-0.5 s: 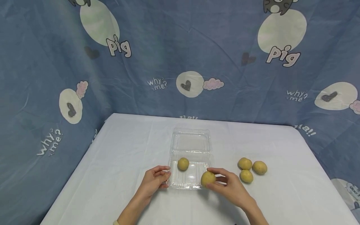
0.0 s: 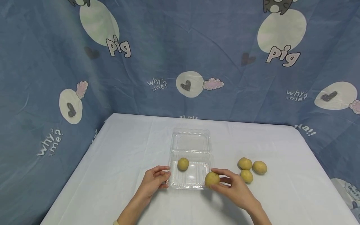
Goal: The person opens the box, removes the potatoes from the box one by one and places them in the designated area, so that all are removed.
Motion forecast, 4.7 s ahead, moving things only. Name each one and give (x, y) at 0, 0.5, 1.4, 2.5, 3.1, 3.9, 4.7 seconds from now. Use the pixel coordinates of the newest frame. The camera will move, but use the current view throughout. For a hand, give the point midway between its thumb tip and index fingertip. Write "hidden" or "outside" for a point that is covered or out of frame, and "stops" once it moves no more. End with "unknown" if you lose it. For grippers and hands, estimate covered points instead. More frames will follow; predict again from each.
yellow potato: (212, 180) (217, 181) (223, 185) (232, 188) (236, 189) (240, 190) (247, 190)
right hand: (206, 177) (210, 179) (216, 182) (225, 185) (230, 185) (234, 186) (241, 186)

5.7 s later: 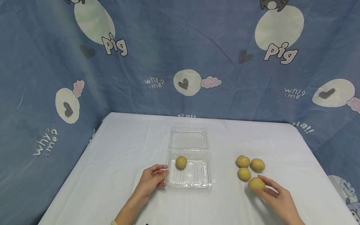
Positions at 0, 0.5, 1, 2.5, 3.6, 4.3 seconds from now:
yellow potato: (256, 185) (258, 183) (260, 182) (257, 179) stops
right hand: (250, 180) (253, 178) (255, 177) (253, 174) (258, 176) (255, 188)

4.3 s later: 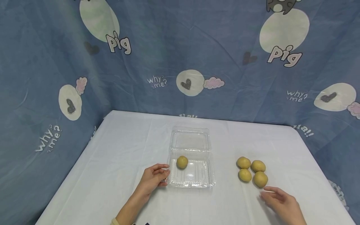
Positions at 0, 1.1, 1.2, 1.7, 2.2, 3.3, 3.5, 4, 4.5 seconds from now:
right hand: (256, 190) (237, 184) (236, 183) (228, 178) (222, 175) (208, 170) (206, 170) (201, 169) (194, 166)

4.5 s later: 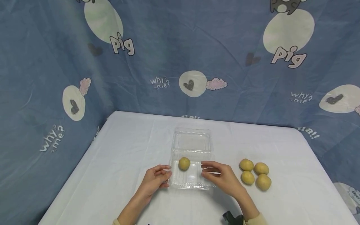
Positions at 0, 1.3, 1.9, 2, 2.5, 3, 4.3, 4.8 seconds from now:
right hand: (196, 168) (185, 161) (181, 161) (181, 161) (179, 162) (176, 164) (180, 165) (182, 166)

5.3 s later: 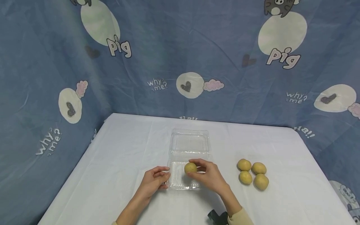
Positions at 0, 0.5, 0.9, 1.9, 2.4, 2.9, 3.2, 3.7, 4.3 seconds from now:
small yellow potato: (191, 169) (194, 170) (198, 169) (203, 170) (207, 170) (210, 171) (213, 171) (216, 173) (220, 176)
right hand: (183, 167) (187, 168) (190, 167) (196, 168) (199, 169) (203, 169) (205, 169) (209, 171) (213, 174)

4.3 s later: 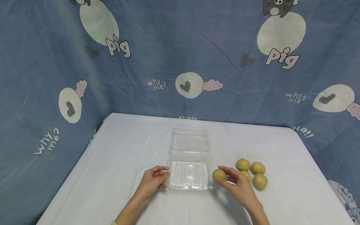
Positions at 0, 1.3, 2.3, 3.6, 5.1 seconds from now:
small yellow potato: (219, 176) (227, 183) (235, 188) (245, 192) hidden
right hand: (212, 173) (220, 179) (227, 184) (237, 188) unknown

